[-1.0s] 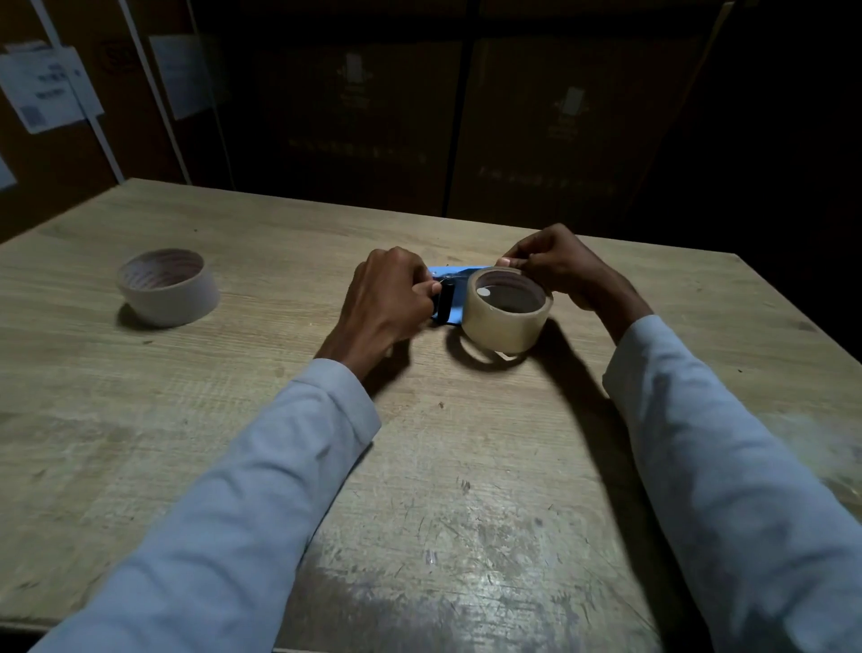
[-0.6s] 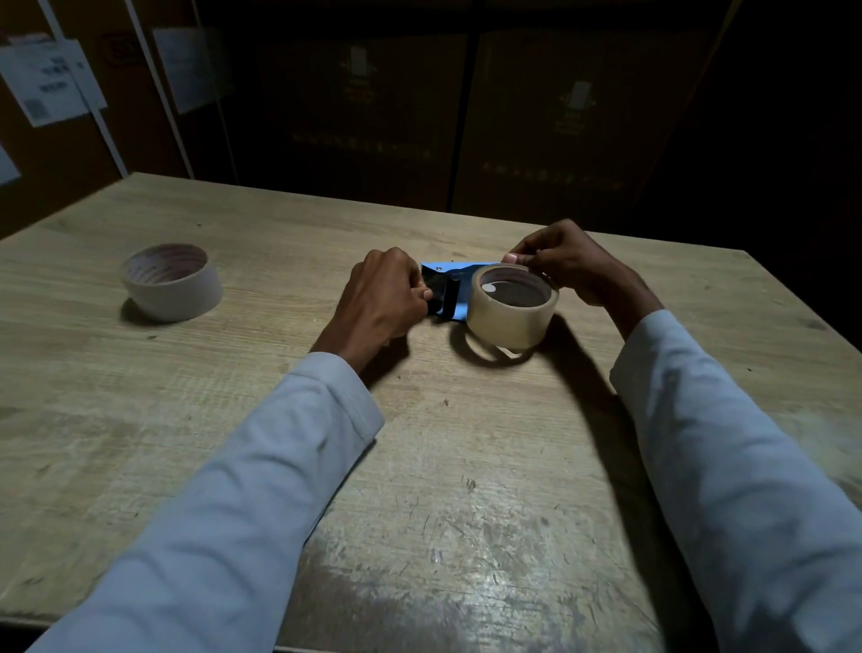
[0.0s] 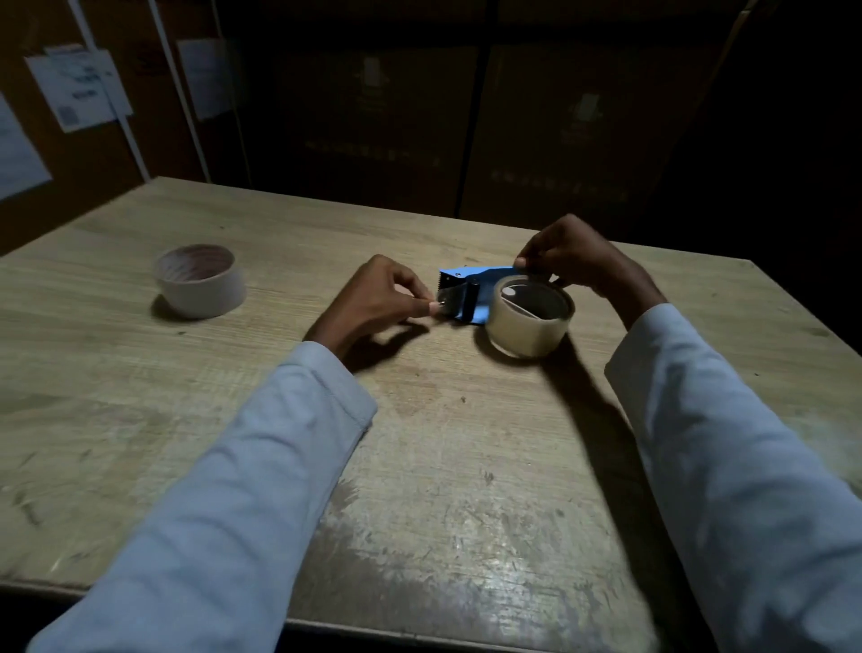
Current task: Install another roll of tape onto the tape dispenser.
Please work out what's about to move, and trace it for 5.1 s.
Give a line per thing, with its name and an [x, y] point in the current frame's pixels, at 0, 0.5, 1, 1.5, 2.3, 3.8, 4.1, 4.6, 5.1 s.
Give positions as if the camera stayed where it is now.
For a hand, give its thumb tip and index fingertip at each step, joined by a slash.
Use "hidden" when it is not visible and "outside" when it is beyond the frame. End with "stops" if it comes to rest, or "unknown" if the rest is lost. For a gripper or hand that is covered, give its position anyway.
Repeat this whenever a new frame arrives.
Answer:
blue tape dispenser: [470, 292] [461, 296] [463, 298] [492, 311] [504, 321] [536, 303] [536, 303] [540, 305] [542, 305]
clear yellowish tape roll: [529, 316] [523, 322] [527, 321] [554, 333] [565, 337] [486, 301] [490, 307] stops
left hand: [437, 311]/[428, 310] [434, 313]/[421, 311] [416, 314]/[403, 309] [455, 317]/[444, 307] [477, 324]/[482, 305] [467, 291]/[453, 268] [489, 309]/[457, 280] [500, 311]/[459, 284] [511, 309]/[464, 272]
right hand: [524, 265]/[518, 264] [503, 267]/[470, 262] [508, 267]/[474, 259] [534, 283]/[493, 278] [532, 289]/[503, 285] [542, 282]/[547, 312] [547, 275]/[554, 311] [555, 283]/[557, 309] [543, 289]/[544, 319]

